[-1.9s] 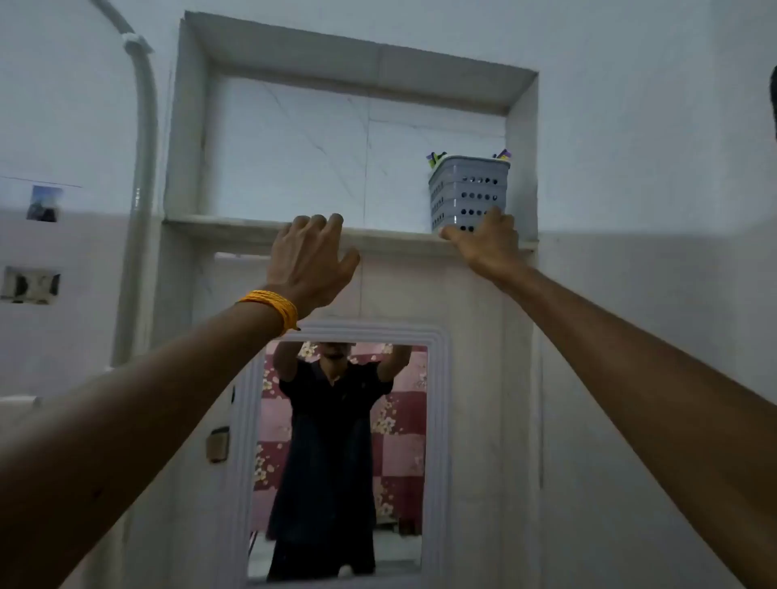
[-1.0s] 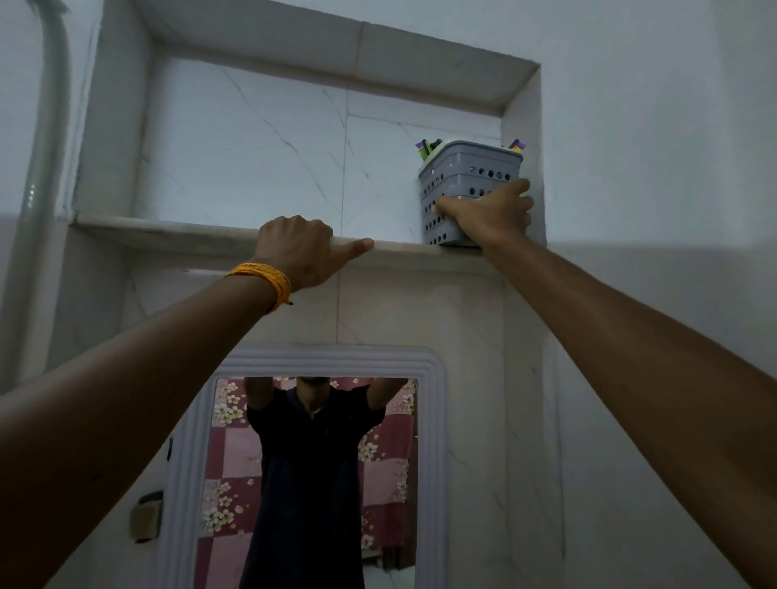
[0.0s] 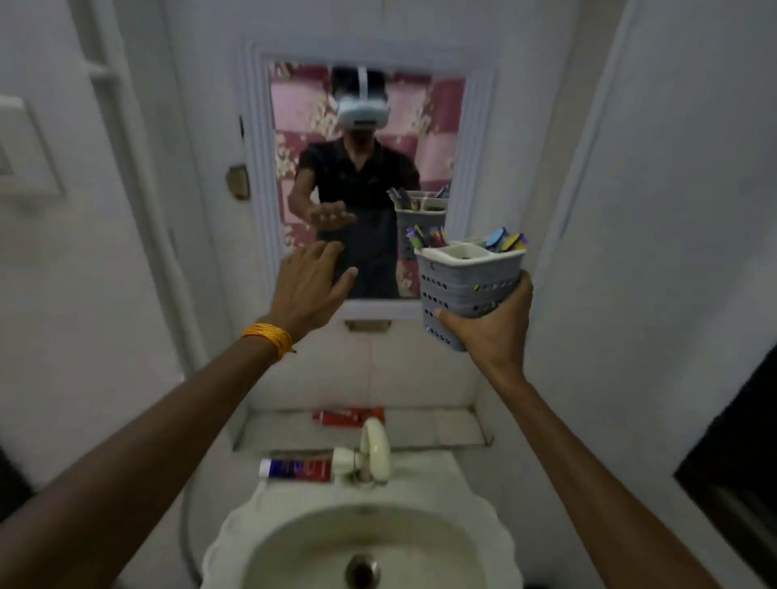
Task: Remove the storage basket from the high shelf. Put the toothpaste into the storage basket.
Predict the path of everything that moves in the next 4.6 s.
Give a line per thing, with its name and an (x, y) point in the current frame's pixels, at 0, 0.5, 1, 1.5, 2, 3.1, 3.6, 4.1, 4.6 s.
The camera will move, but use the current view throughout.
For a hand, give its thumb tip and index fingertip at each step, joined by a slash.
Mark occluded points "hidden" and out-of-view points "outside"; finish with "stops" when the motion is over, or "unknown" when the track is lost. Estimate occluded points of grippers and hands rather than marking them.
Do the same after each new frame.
grey perforated toothbrush basket: (470, 291) (430, 420) (428, 437) (430, 447) stops
red and purple tube with white cap: (297, 469) (297, 469) (311, 456) (307, 458) (340, 372) (432, 415) (432, 425) stops
orange-red toothpaste tube with red cap: (350, 417) (350, 417) (350, 417) (350, 417) (350, 417) (350, 417) (353, 411) (355, 412) (382, 378)
left hand: (354, 267)/(341, 250) (329, 417)/(318, 401) (306, 469)/(304, 450) (297, 478)/(290, 461) (339, 385)/(340, 370) (436, 412)/(440, 408) (330, 419)/(327, 409) (342, 417)/(335, 409) (381, 367)/(373, 368)
right hand: (437, 308)/(500, 270) (395, 447)/(452, 414) (390, 468)/(453, 438) (394, 476)/(450, 449) (393, 484)/(450, 454) (395, 482)/(450, 456) (398, 486)/(449, 457) stops

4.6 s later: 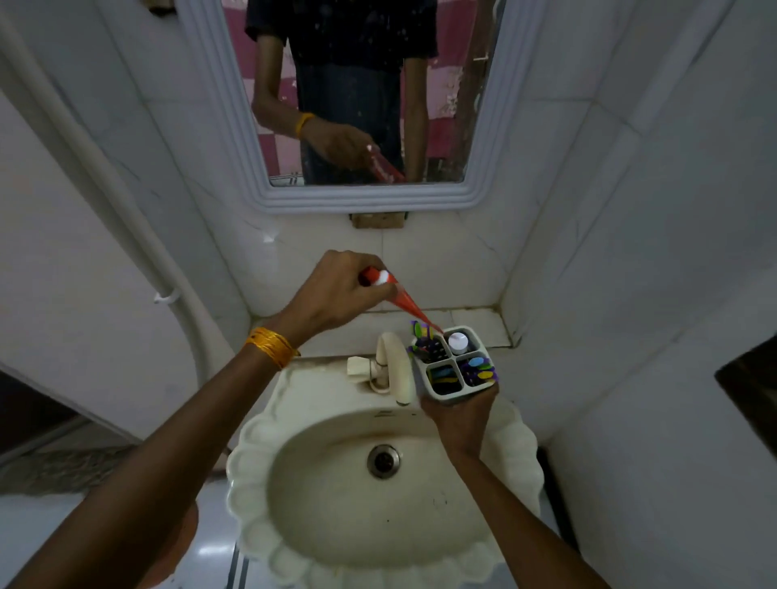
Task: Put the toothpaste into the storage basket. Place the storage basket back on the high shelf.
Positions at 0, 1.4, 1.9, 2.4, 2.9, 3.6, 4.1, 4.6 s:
grey perforated toothbrush basket: (454, 366) (460, 365) (460, 365) (463, 365) (467, 362) (460, 344) (558, 136) hidden
red and purple tube with white cap: (458, 342) (459, 341) (458, 341) (457, 341) (459, 341) (461, 314) (593, 32) hidden
orange-red toothpaste tube with red cap: (399, 296) (449, 373) (448, 373) (454, 385) (452, 367) (450, 345) (570, 73) hidden
left hand: (398, 285)/(388, 285) (453, 336)/(433, 336) (454, 338)/(434, 339) (454, 358)/(436, 357) (459, 371)/(445, 360) (423, 272)/(408, 267) (413, 10)/(389, 5) unknown
right hand: (418, 405)/(468, 369) (416, 393)/(477, 365) (417, 393)/(479, 364) (419, 400)/(476, 368) (424, 391)/(478, 367) (424, 368)/(476, 335) (506, 141)/(614, 103) unknown

